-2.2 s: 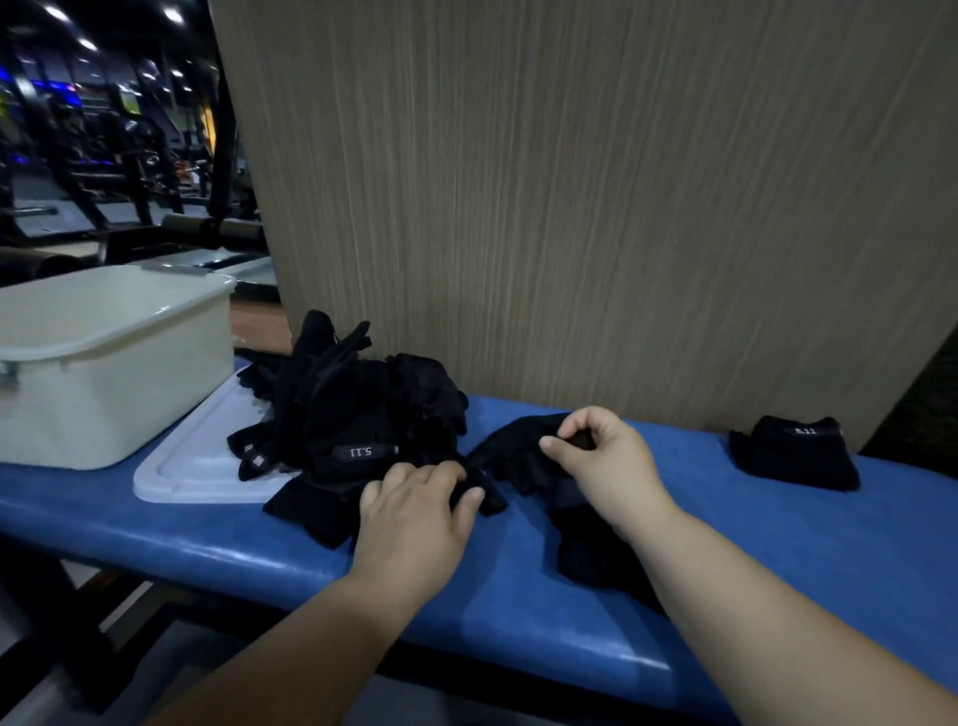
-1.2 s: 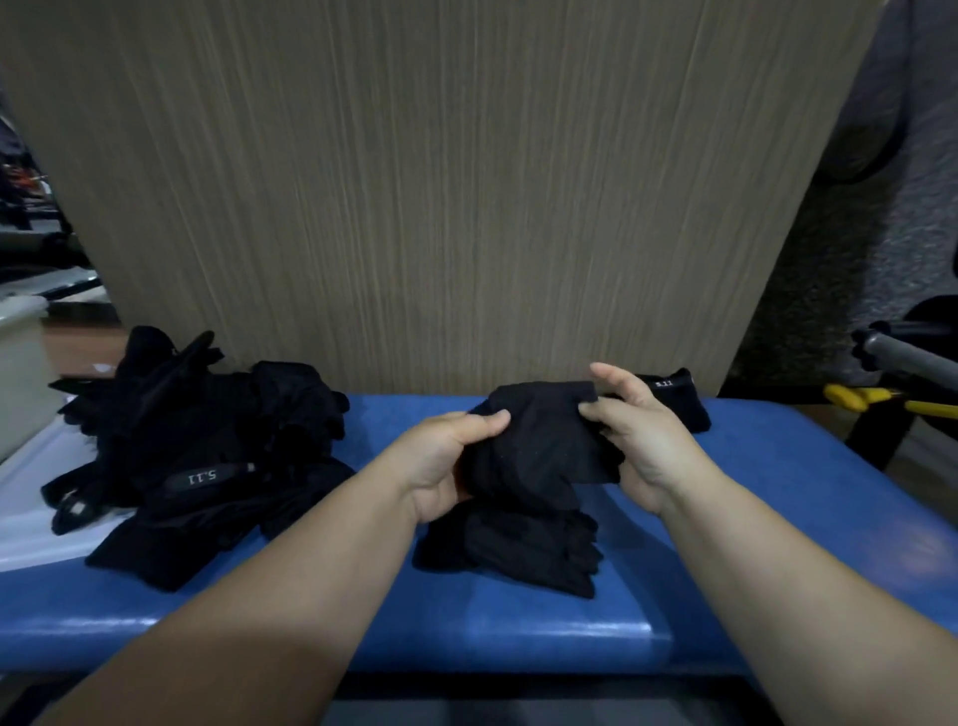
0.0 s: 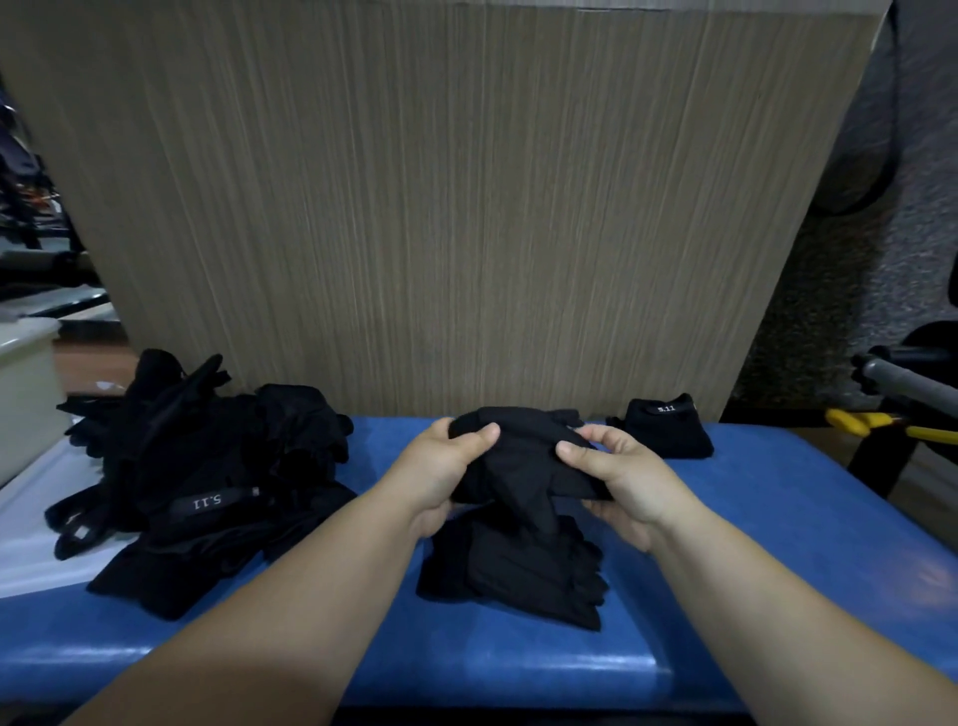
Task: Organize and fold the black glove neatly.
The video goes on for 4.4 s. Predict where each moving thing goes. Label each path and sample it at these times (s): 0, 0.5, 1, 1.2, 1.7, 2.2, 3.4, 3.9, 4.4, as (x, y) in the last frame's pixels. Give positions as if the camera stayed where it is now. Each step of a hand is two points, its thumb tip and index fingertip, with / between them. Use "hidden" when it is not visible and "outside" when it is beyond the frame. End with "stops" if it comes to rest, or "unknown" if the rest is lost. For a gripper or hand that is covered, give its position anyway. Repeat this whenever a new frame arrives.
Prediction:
black fingerless glove: (524, 458) (518, 462) (517, 465) (525, 481) (514, 494) (526, 495) (498, 470) (506, 507) (521, 526)
left hand: (501, 426)/(494, 429) (456, 412)/(472, 435) (471, 437)/(475, 452) (481, 465)/(461, 445) (500, 490)/(493, 455) (490, 497)/(482, 459) (436, 411)/(466, 460) (436, 483)/(434, 495) (450, 513)/(433, 455)
right hand: (552, 450)/(554, 433) (553, 446)/(562, 434) (563, 445)/(576, 457) (565, 465)/(592, 448) (519, 490)/(525, 457) (567, 486)/(585, 458) (516, 454)/(514, 444) (566, 497)/(539, 489) (582, 505)/(561, 496)

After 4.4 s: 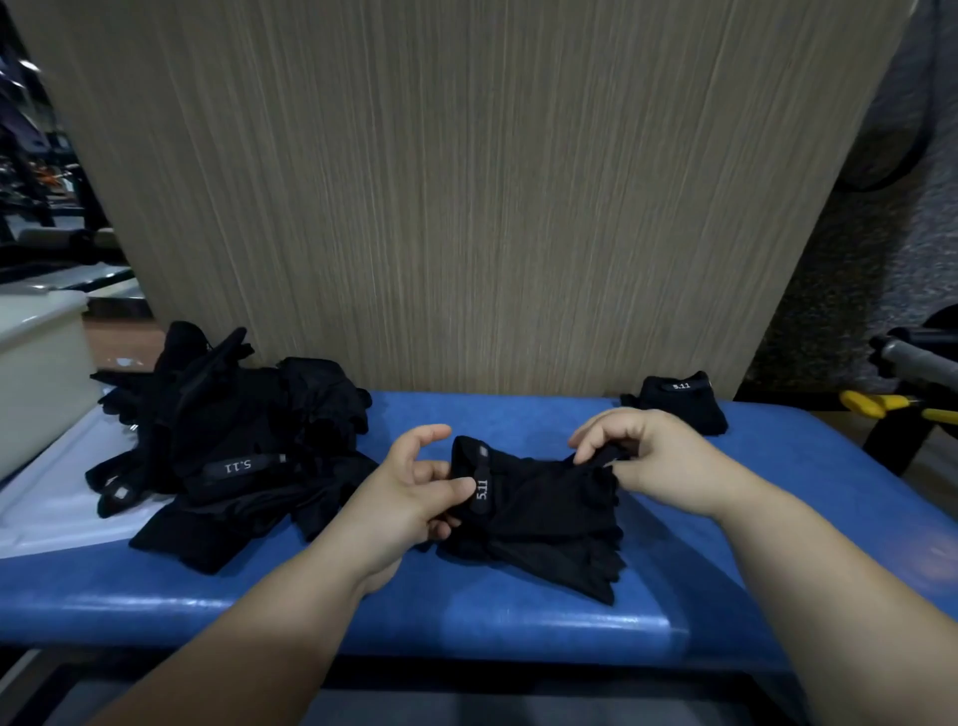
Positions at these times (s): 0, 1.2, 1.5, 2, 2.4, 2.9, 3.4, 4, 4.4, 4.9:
black fingerless glove: (539, 495) (543, 537) (547, 554) (535, 536) (536, 526) (519, 521) (541, 509) (529, 498) (527, 520) (527, 527)
black fingerless glove: (539, 557) (541, 587) hidden hidden hidden hidden hidden (529, 537) (526, 549) (526, 558)
left hand: (470, 482)/(453, 427) (500, 520)/(476, 483) (500, 532)/(486, 454) (502, 467)/(466, 429) (512, 488)/(474, 481) (508, 483)/(468, 442) (505, 491)/(509, 499) (475, 504)/(504, 480) (470, 487)/(488, 494) (505, 517)/(487, 496)
right hand: (598, 477)/(579, 467) (553, 474)/(548, 468) (532, 508)/(533, 478) (553, 478)/(565, 495) (557, 472)/(566, 483) (542, 494)/(551, 496) (555, 475)/(552, 478) (579, 505)/(560, 484) (597, 501)/(571, 503) (567, 492)/(569, 509)

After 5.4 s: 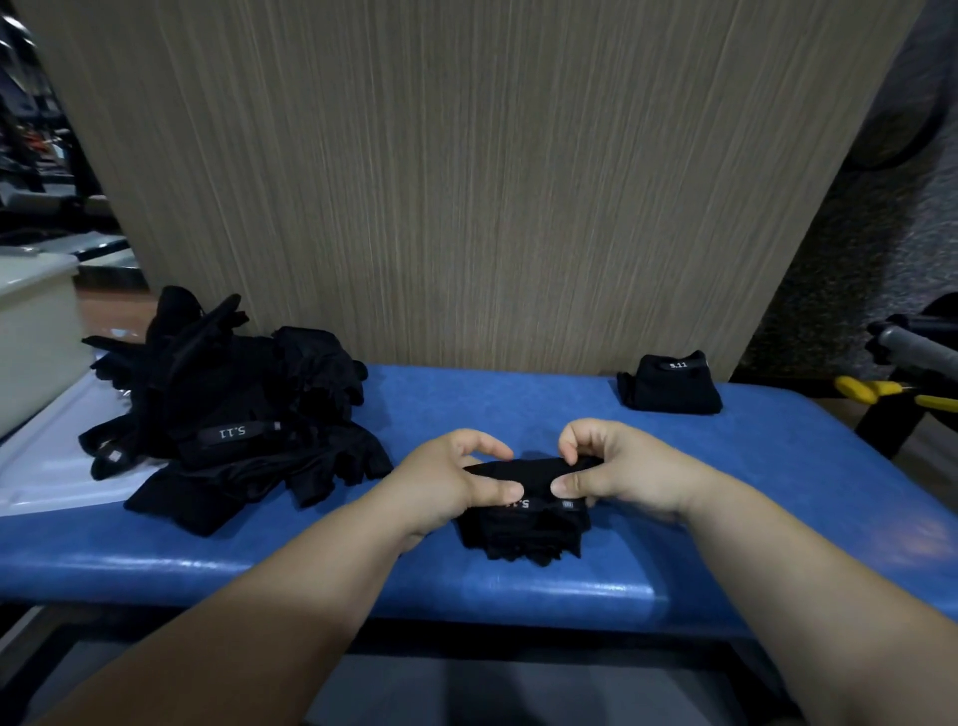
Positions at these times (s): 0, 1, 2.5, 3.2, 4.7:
black fingerless glove: (525, 503) (601, 431) (568, 387) (586, 377) (585, 382)
black fingerless glove: (329, 460) (329, 460) (329, 460) (329, 460) (348, 454)
left hand: (522, 498)/(516, 460) (591, 451)/(567, 449) (549, 414)/(558, 393) (555, 409)/(573, 375) (326, 451)/(328, 433)
right hand: (550, 494)/(571, 465) (591, 454)/(615, 408) (556, 420)/(574, 383) (589, 416)/(592, 375) (358, 457)/(353, 449)

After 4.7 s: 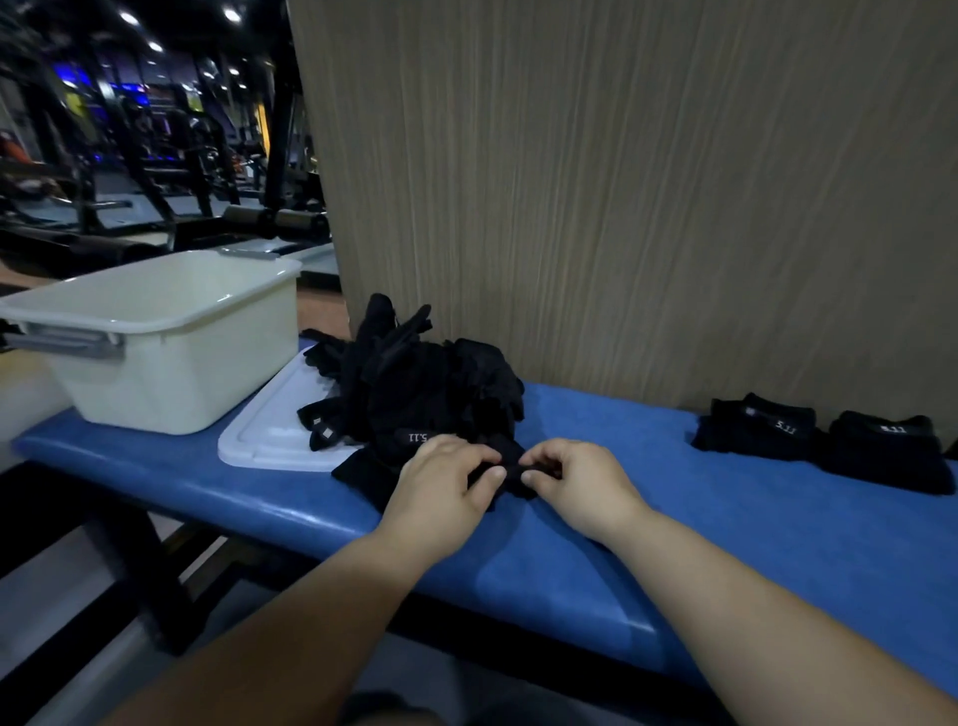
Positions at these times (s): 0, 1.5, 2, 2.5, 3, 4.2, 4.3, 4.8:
black fingerless glove: (506, 467) (649, 509) (650, 500) (650, 500) (659, 543) (654, 488) (653, 476) (668, 537)
left hand: (500, 463)/(498, 445) (611, 471)/(599, 473) (594, 459)/(588, 467) (598, 479)/(591, 451) (636, 473)/(618, 421) (638, 465)/(633, 417) (633, 462)/(635, 410) (638, 475)/(635, 445)
right hand: (522, 473)/(516, 464) (691, 498)/(678, 488) (712, 487)/(692, 477) (718, 538)/(703, 491) (692, 519)/(699, 527) (716, 502)/(690, 493) (712, 521)/(691, 507) (697, 469)/(705, 483)

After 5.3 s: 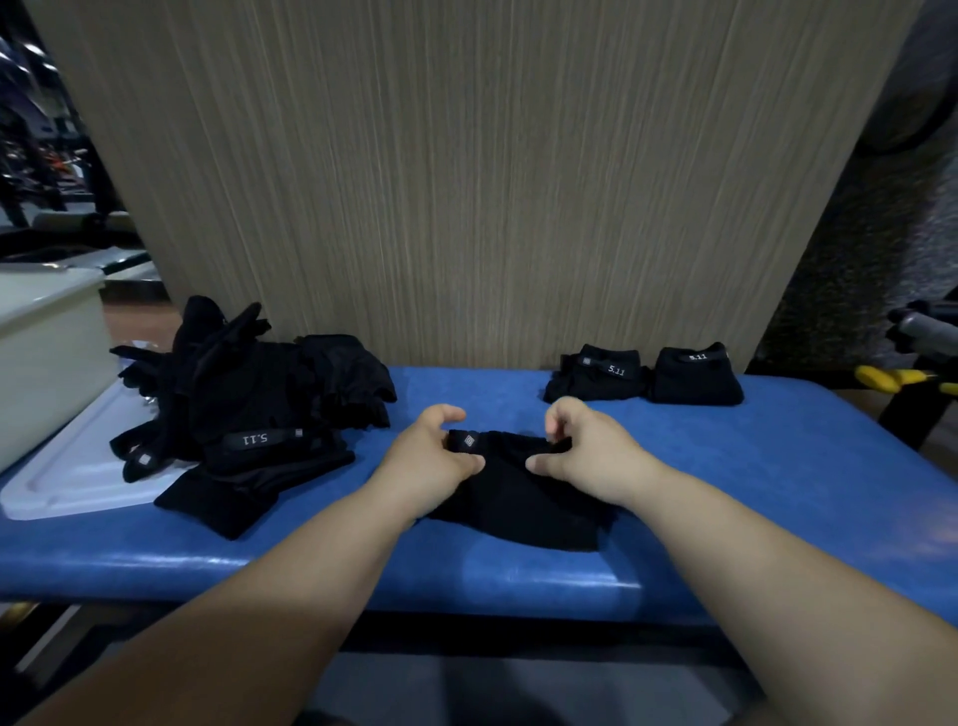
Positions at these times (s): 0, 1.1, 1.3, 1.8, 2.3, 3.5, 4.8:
black fingerless glove: (516, 491) (505, 489) (512, 487) (500, 491) (499, 492) (485, 453) (459, 458)
left hand: (481, 457)/(466, 411) (495, 475)/(495, 435) (489, 481)/(487, 434) (491, 487)/(494, 443) (475, 531)/(492, 460) (456, 432)/(460, 433) (360, 462)/(362, 428)
right hand: (525, 457)/(550, 436) (509, 481)/(516, 433) (539, 477)/(542, 432) (528, 497)/(523, 442) (556, 493)/(546, 447) (529, 498)/(529, 472) (492, 411)/(501, 403)

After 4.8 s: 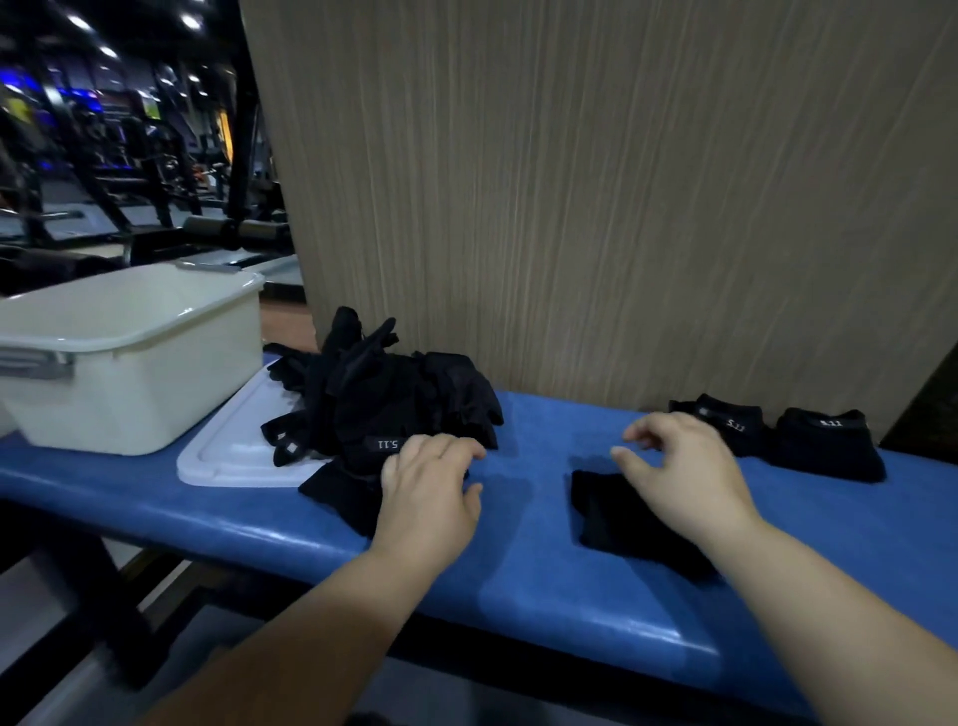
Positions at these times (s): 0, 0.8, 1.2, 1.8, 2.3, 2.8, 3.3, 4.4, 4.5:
black fingerless glove: (629, 519) (629, 519) (629, 519) (631, 461) stops
black fingerless glove: (458, 392) (452, 390) (573, 395) (726, 450) (665, 507) (680, 546) (669, 554) (653, 579) (653, 579)
left hand: (476, 480)/(481, 448) (444, 449)/(443, 420) (457, 471)/(450, 444) (593, 483)/(616, 471) (595, 519)/(645, 474) (635, 576)/(640, 559) (647, 510)/(634, 480) (620, 559)/(653, 524) (619, 566)/(651, 525)
right hand: (611, 450)/(622, 443) (486, 390)/(483, 389) (611, 369)/(600, 364) (754, 447)/(746, 423) (724, 553)/(699, 535) (768, 575)/(735, 583) (692, 526)/(693, 510) (685, 598)/(666, 520) (690, 601)/(670, 522)

